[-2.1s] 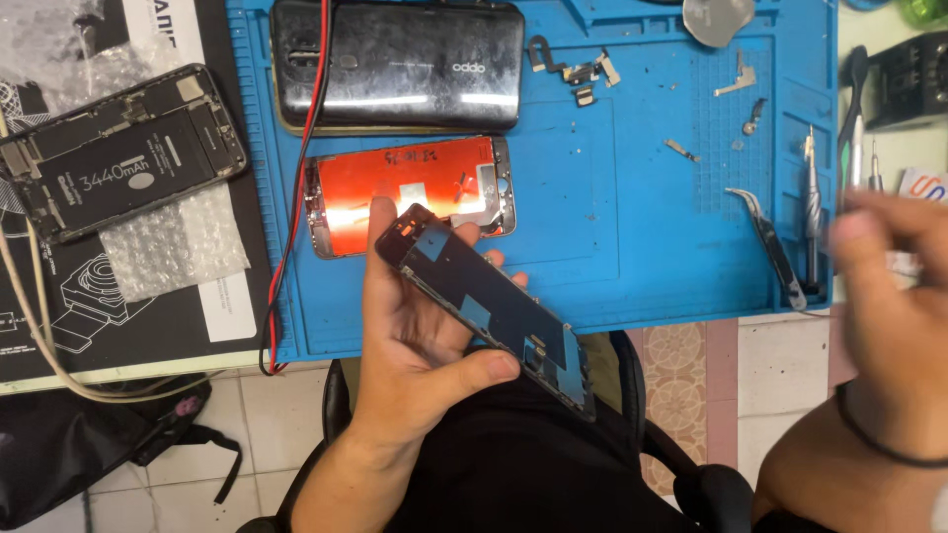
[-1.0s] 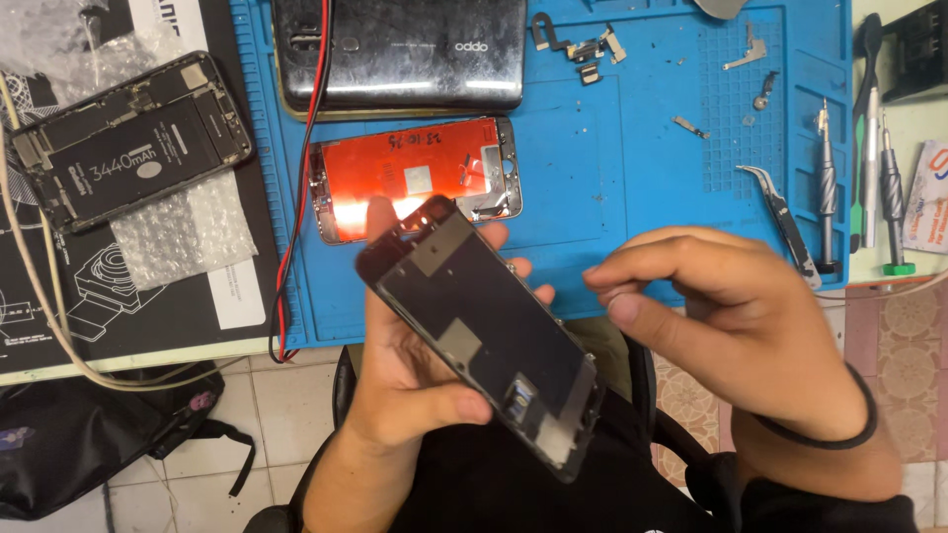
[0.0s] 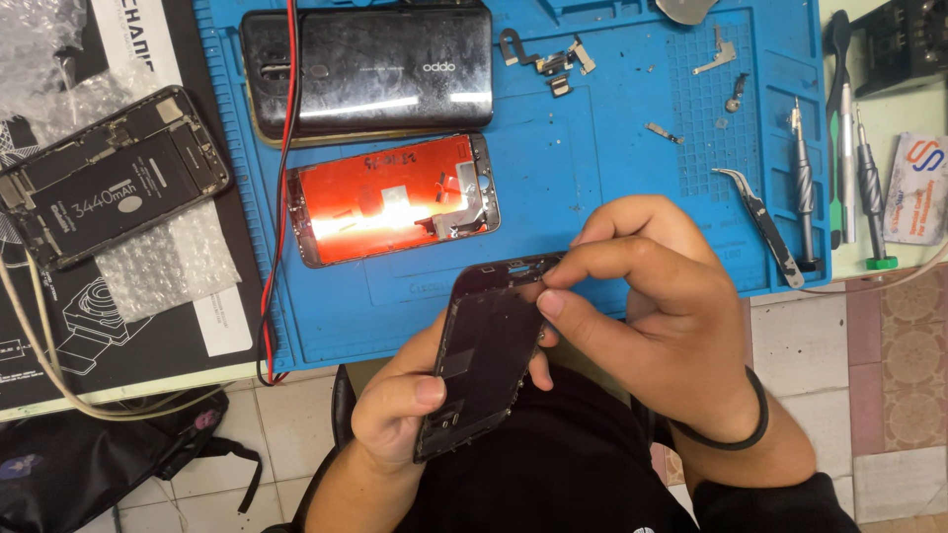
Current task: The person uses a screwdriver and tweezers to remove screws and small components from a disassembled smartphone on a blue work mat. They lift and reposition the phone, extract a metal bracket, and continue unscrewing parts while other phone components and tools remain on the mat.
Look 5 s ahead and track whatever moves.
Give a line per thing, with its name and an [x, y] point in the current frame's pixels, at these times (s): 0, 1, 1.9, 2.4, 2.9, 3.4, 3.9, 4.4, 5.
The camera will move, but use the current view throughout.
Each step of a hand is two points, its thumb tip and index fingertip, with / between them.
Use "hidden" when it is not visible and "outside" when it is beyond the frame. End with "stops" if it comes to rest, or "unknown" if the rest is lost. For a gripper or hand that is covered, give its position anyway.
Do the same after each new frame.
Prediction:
black phone screen assembly with metal backplate: [489, 352] [487, 349] [494, 340] [485, 334] [477, 318] stops
left hand: [429, 380]/[530, 291] [430, 338]/[532, 283] [433, 313]/[519, 269] [435, 308]/[503, 251] [442, 308]/[472, 232] [447, 315]/[471, 231] [438, 305]/[469, 227] [422, 281]/[471, 231] [429, 289]/[477, 238]
right hand: [548, 299]/[555, 281] [546, 300]/[551, 269] [550, 290]/[561, 258] [517, 331]/[519, 266] [479, 419]/[477, 336] [491, 414]/[487, 370] [482, 426]/[478, 380] [472, 424]/[472, 371] [471, 429]/[484, 385]

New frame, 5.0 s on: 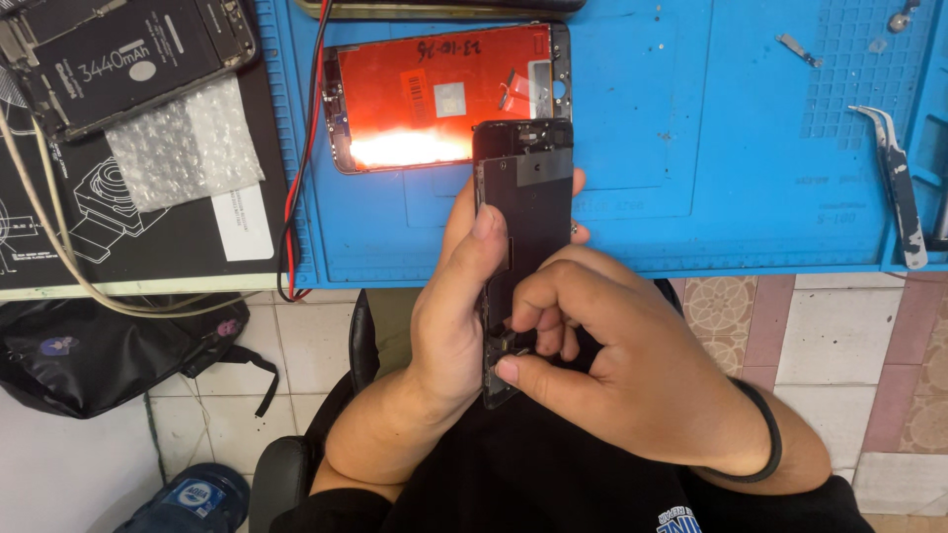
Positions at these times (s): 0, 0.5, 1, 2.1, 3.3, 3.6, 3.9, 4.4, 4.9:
left hand: [477, 211]/[537, 161] [490, 211]/[543, 160] [498, 209]/[546, 153] [494, 191]/[558, 162] [497, 186]/[566, 160] [483, 192]/[552, 169] [486, 189]/[561, 171] [503, 203]/[556, 162] [497, 192]/[557, 159]
right hand: [503, 375]/[524, 329] [503, 369]/[522, 334] [521, 368]/[513, 330] [511, 360]/[496, 321] [517, 352]/[528, 310] [510, 370]/[524, 319] [510, 369]/[524, 321] [509, 364]/[532, 331] [505, 359]/[518, 318]

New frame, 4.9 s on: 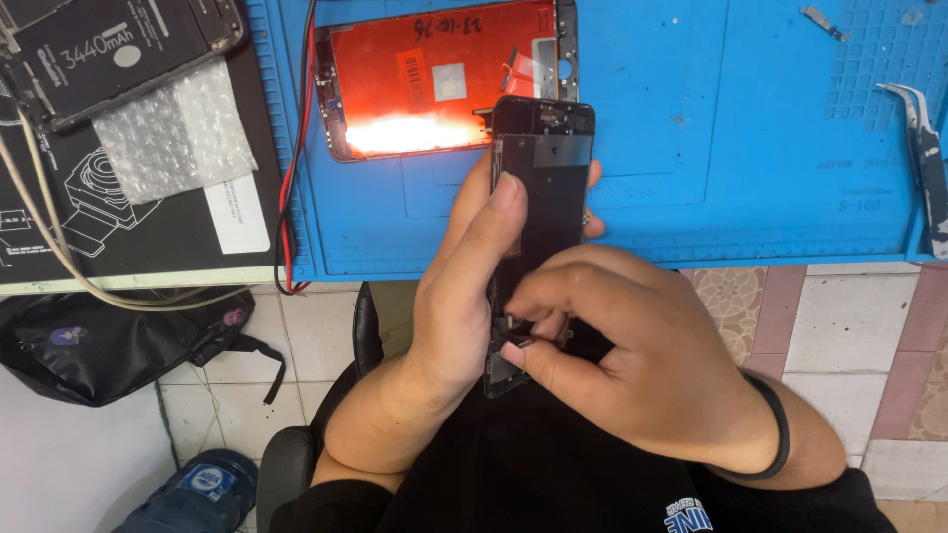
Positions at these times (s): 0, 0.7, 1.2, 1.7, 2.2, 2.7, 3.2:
left hand: [498, 179]/[561, 144] [516, 193]/[564, 138] [514, 186]/[569, 137] [517, 184]/[572, 136] [518, 187]/[573, 138] [514, 191]/[574, 142] [483, 193]/[563, 166]
right hand: [508, 353]/[520, 310] [520, 359]/[524, 327] [521, 358]/[522, 327] [521, 364]/[520, 336] [529, 358]/[519, 339] [533, 356]/[520, 341] [508, 359]/[510, 329]

